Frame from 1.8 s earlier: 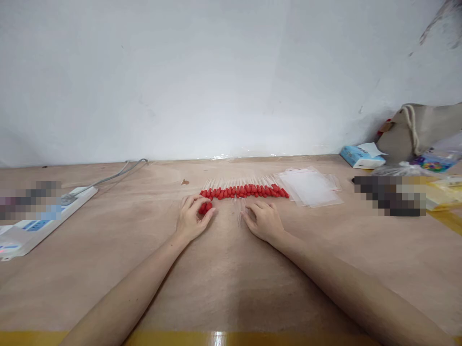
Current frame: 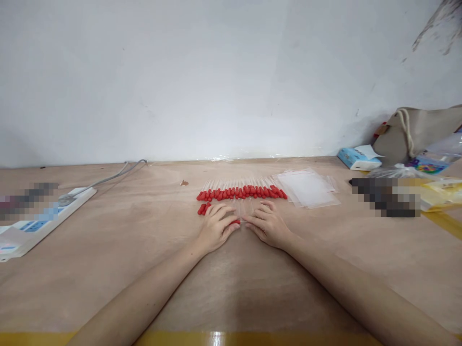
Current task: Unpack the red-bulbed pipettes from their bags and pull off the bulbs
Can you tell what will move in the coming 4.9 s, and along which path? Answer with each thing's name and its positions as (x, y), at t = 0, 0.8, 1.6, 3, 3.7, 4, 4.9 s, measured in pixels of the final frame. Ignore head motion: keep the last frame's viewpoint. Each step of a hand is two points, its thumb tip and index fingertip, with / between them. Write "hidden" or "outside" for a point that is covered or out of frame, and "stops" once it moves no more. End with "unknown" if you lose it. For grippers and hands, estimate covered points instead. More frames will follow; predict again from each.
red pipette bulb: (235, 222) (233, 226) (194, 206) hidden (197, 207) stops
clear glass pipette tube: (250, 222) (247, 226) (255, 212) hidden hidden hidden hidden
red pipette bulb: (200, 196) (200, 196) (200, 196) (220, 198) (240, 220) (241, 224) (192, 195)
clear glass pipette tube: hidden hidden hidden (239, 195) (254, 222) (254, 224) (259, 203)
left hand: (238, 225)/(240, 218) (233, 226)/(233, 227) (197, 205)/(192, 205) (216, 200)/(216, 193) (241, 222)/(242, 220) (240, 223)/(240, 227) (191, 196)/(195, 194)
right hand: (248, 223)/(242, 220) (254, 224)/(242, 225) (260, 210)/(254, 210) (255, 209)/(265, 186) (249, 222)/(246, 220) (249, 223)/(249, 223) (264, 207)/(256, 200)

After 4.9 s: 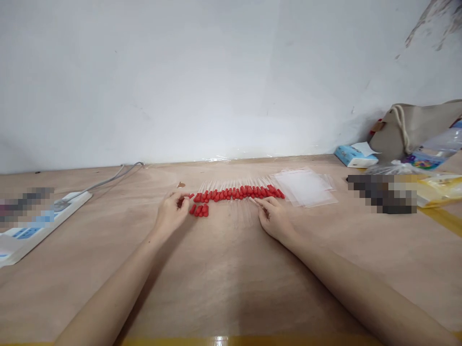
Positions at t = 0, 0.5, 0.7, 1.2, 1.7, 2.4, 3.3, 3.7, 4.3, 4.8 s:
clear glass pipette tube: (256, 204) (254, 211) (252, 213) hidden hidden hidden hidden hidden hidden hidden
red pipette bulb: (197, 197) (197, 197) (197, 197) (198, 196) (203, 200) (235, 225) (223, 217) (184, 193) (188, 207) (188, 210)
clear glass pipette tube: hidden hidden hidden hidden (217, 196) (248, 226) (255, 205) (256, 206) (258, 211) (256, 211)
left hand: (187, 198)/(191, 196) (196, 201)/(192, 206) (198, 198)/(195, 198) (207, 195)/(202, 196) (203, 201)/(203, 199) (235, 225)/(233, 227) (221, 220)/(225, 218) (184, 195)/(183, 191) (190, 205)/(189, 207) (192, 200)/(191, 203)
right hand: (262, 208)/(253, 200) (257, 209)/(253, 211) (253, 212)/(250, 213) (254, 211)/(251, 213) (255, 209)/(258, 191) (246, 225)/(241, 223) (260, 208)/(253, 203) (258, 208)/(250, 204) (261, 208)/(258, 202) (260, 207)/(255, 202)

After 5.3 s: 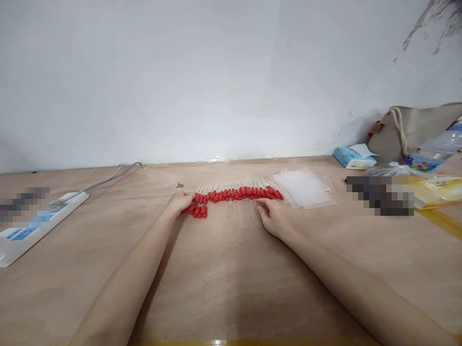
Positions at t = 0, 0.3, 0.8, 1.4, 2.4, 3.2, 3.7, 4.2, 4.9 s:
red pipette bulb: (195, 197) (192, 196) (188, 194) (189, 193) (232, 225) (232, 231) (222, 225) (226, 214) (228, 216)
clear glass pipette tube: hidden (196, 184) (193, 182) (193, 182) (245, 224) (244, 231) (257, 221) (258, 207) hidden
left hand: (195, 196)/(193, 201) (192, 196)/(191, 199) (190, 194)/(190, 196) (190, 191)/(188, 195) (234, 228)/(234, 226) (232, 230)/(230, 232) (220, 219)/(219, 228) (223, 217)/(229, 210) (226, 220)/(228, 212)
right hand: (260, 207)/(255, 203) (260, 208)/(256, 204) (260, 209)/(256, 204) (261, 208)/(256, 204) (248, 225)/(242, 224) (253, 229)/(243, 232) (259, 219)/(255, 222) (260, 207)/(255, 205) (248, 219)/(249, 209)

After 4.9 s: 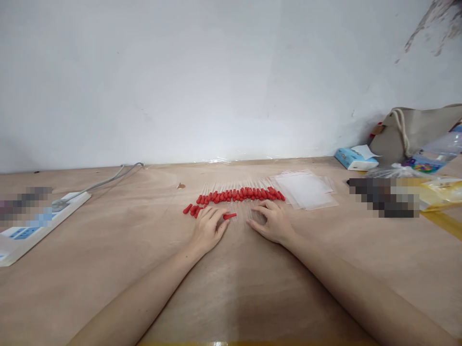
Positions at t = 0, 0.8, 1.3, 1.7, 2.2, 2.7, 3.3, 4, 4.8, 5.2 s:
red pipette bulb: (230, 216) (263, 204) stops
red pipette bulb: (199, 199) (198, 199) (198, 199) (225, 215) (234, 226) (213, 219) (187, 199) (187, 207) hidden hidden
clear glass pipette tube: hidden hidden (202, 187) (244, 217) (247, 228) (259, 218) (255, 208) (250, 217) hidden hidden
red pipette bulb: hidden hidden hidden (203, 199) (203, 199) (203, 199) (203, 199) (203, 199) (216, 203) (233, 222)
clear glass pipette tube: hidden hidden hidden hidden hidden hidden hidden hidden (233, 196) (247, 222)
left hand: (228, 220)/(230, 212) (214, 195)/(212, 194) (200, 187)/(196, 186) (223, 215)/(223, 215) (233, 227)/(235, 223) (215, 223)/(219, 222) (188, 203)/(183, 196) (189, 199)/(188, 202) (214, 205)/(211, 205) (230, 224)/(229, 224)
right hand: (250, 220)/(251, 210) (267, 208)/(268, 211) (267, 205)/(269, 214) (260, 215)/(260, 197) (246, 229)/(244, 227) (260, 218)/(261, 222) (260, 210)/(254, 211) (247, 222)/(246, 217) (260, 212)/(262, 195) (249, 225)/(243, 215)

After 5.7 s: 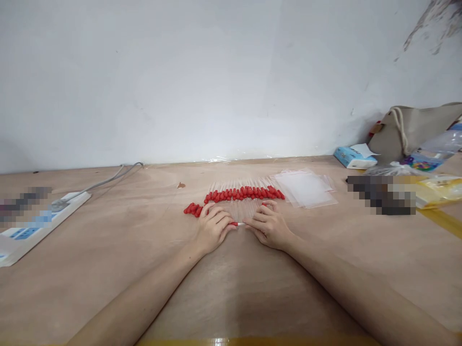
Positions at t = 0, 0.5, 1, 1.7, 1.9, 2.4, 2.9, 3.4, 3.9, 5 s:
red pipette bulb: (234, 224) (233, 226) (222, 223) (192, 204) (192, 205) hidden hidden hidden hidden hidden
clear glass pipette tube: (248, 225) (246, 226) (255, 214) (245, 210) (242, 215) hidden hidden hidden hidden hidden
red pipette bulb: (206, 198) (206, 198) (206, 198) (206, 198) (206, 198) (205, 198) (203, 196) (226, 214) (236, 223) (191, 200)
clear glass pipette tube: hidden hidden hidden hidden hidden hidden (210, 187) (243, 213) (249, 224) (247, 205)
left hand: (235, 225)/(235, 223) (233, 225)/(232, 228) (220, 221)/(224, 222) (199, 205)/(196, 204) (200, 204)/(197, 205) (210, 199)/(205, 198) (201, 195)/(199, 198) (219, 220)/(219, 223) (235, 227)/(239, 222) (193, 205)/(191, 202)
right hand: (248, 226)/(243, 224) (251, 226)/(242, 225) (260, 216)/(253, 213) (247, 209)/(245, 213) (244, 214)/(245, 218) (250, 209)/(249, 212) (260, 209)/(257, 211) (249, 222)/(246, 205) (247, 225)/(243, 224) (250, 205)/(248, 205)

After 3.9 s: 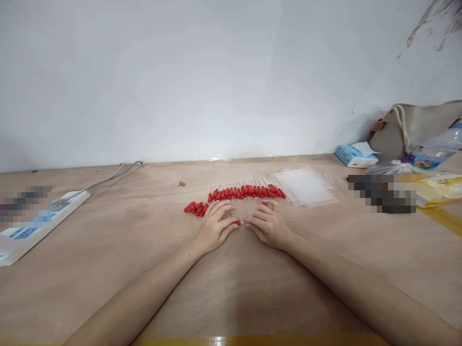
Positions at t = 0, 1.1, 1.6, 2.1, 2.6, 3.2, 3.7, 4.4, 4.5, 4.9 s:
red pipette bulb: (237, 222) (192, 199) (187, 204) hidden hidden hidden hidden hidden hidden hidden
clear glass pipette tube: (250, 223) (248, 204) (243, 212) hidden hidden hidden hidden hidden hidden hidden
red pipette bulb: (210, 198) (210, 198) (210, 198) (210, 198) (209, 197) (226, 213) (232, 223) (231, 225) (223, 221) (201, 193)
clear glass pipette tube: hidden hidden hidden hidden (213, 187) (242, 213) (244, 223) (242, 225) (244, 222) (247, 206)
left hand: (236, 226)/(240, 221) (194, 203)/(191, 200) (192, 202)/(193, 200) unknown
right hand: (248, 224)/(244, 222) (251, 203)/(249, 204) (245, 212)/(244, 211) (246, 210)/(247, 209) (260, 206)/(257, 206) (247, 219)/(243, 203) (248, 224)/(241, 222) (251, 226)/(242, 223) (254, 223)/(245, 219) (256, 212)/(250, 206)

